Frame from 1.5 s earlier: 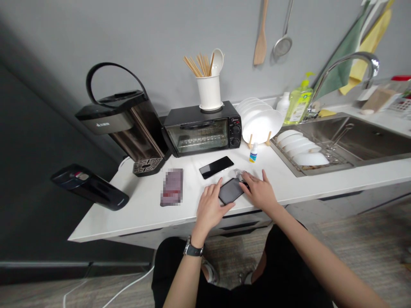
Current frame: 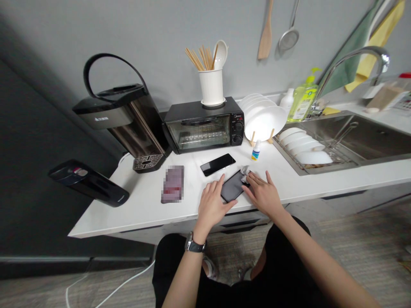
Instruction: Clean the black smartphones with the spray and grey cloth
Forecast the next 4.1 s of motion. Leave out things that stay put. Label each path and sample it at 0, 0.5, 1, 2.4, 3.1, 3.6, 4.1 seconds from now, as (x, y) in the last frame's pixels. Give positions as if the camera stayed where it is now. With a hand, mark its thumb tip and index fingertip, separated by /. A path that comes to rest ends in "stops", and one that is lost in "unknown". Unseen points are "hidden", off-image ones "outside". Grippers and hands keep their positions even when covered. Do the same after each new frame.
grey cloth: (245, 175) (225, 192) (240, 185) (227, 182) (229, 177) (245, 176) (224, 190)
left hand: (235, 201)/(225, 174) (223, 199)/(223, 175) (234, 200)/(222, 173) (224, 198)/(223, 174) (227, 198)/(224, 174) (233, 199)/(223, 173) (222, 199)/(222, 174)
right hand: (243, 186)/(243, 177) (219, 209)/(217, 197) (243, 199)/(243, 186) (217, 201)/(223, 187) (220, 197)/(227, 181) (241, 188)/(246, 175) (217, 216)/(219, 197)

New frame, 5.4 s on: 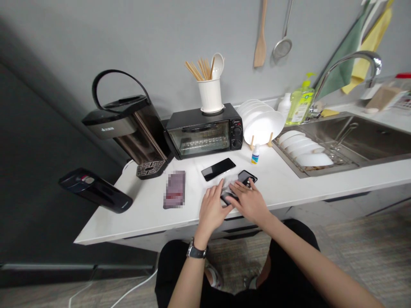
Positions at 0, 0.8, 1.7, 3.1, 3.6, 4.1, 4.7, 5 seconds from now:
grey cloth: (229, 185) (237, 177) (223, 195) (226, 195) (237, 181) (228, 189) (231, 184) (234, 187)
right hand: (227, 198)/(229, 187) (233, 185)/(238, 176) (220, 210)/(221, 195) (231, 207)/(228, 194) (234, 193)/(235, 182) (232, 197)/(230, 188) (233, 192)/(232, 184) (235, 195)/(233, 186)

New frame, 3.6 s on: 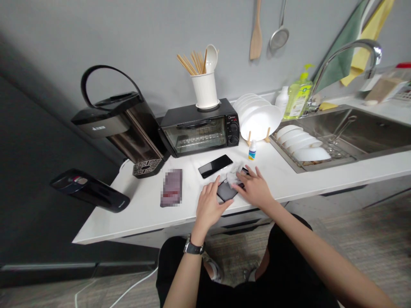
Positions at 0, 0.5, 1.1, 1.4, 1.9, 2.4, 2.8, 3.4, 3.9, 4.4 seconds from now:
grey cloth: (234, 178) (225, 186) (227, 181) (230, 184) (223, 196) (229, 185) (220, 196) (249, 169) (238, 169) (217, 194)
left hand: (230, 199)/(220, 175) (229, 200)/(219, 175) (229, 200)/(219, 175) (230, 200)/(219, 176) (230, 200)/(220, 175) (230, 200)/(220, 176) (228, 200)/(220, 177) (216, 190)/(208, 175) (224, 192)/(226, 186) (219, 199)/(222, 201)
right hand: (230, 190)/(232, 179) (228, 194)/(227, 185) (230, 189)/(229, 181) (232, 191)/(229, 183) (232, 203)/(227, 193) (233, 198)/(229, 188) (228, 201)/(221, 196) (262, 171)/(256, 177) (245, 170)/(242, 173) (218, 202)/(217, 187)

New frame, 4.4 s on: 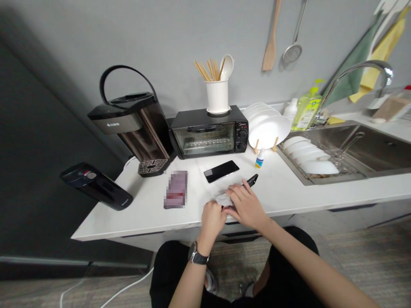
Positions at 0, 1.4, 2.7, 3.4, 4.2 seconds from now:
grey cloth: (224, 199) (224, 202) (217, 211) (219, 207) (216, 200)
right hand: (224, 208)/(224, 193) (223, 212)/(223, 192) (212, 224)/(214, 199) (210, 224)/(217, 197) (209, 229)/(212, 199)

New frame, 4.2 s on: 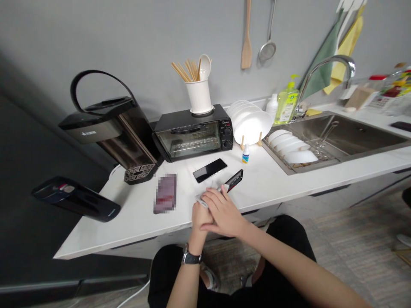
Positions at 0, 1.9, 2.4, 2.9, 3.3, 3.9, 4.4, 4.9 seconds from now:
grey cloth: (205, 198) (220, 194) (232, 179) (210, 204) (215, 195) (224, 186) (232, 180) (219, 193)
left hand: (213, 204)/(216, 200) (215, 199)/(219, 196) (217, 194)/(219, 192) (215, 202)/(217, 203) (213, 198)/(217, 199) (216, 196)/(218, 196) (219, 194)/(219, 192) (215, 198)/(219, 199)
right hand: (200, 228)/(202, 198) (209, 202)/(219, 181) (225, 183)/(229, 172) (209, 216)/(208, 192) (216, 190)/(212, 189) (225, 180)/(222, 180) (235, 167)/(236, 176) (217, 190)/(218, 185)

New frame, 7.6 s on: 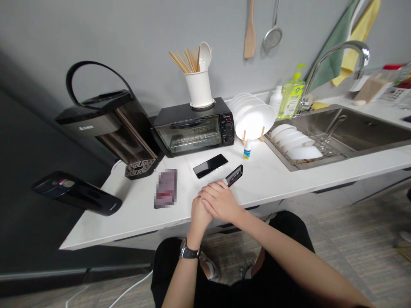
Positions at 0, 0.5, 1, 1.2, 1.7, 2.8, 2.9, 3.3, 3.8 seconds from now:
black smartphone with grey back: hidden (218, 176) (228, 172) (224, 172) (228, 170) (224, 173) (224, 178) (227, 172) hidden
grey cloth: hidden (239, 175) (245, 171) (245, 171) (247, 150) (219, 158) (220, 157) (224, 152) (233, 156)
right hand: (202, 200)/(200, 196) (237, 166)/(237, 176) (257, 159)/(251, 170) (256, 159)/(251, 170) (256, 146)/(249, 156) (221, 151)/(222, 161) (211, 161)/(213, 166) (220, 151)/(222, 158) (204, 168)/(208, 171)

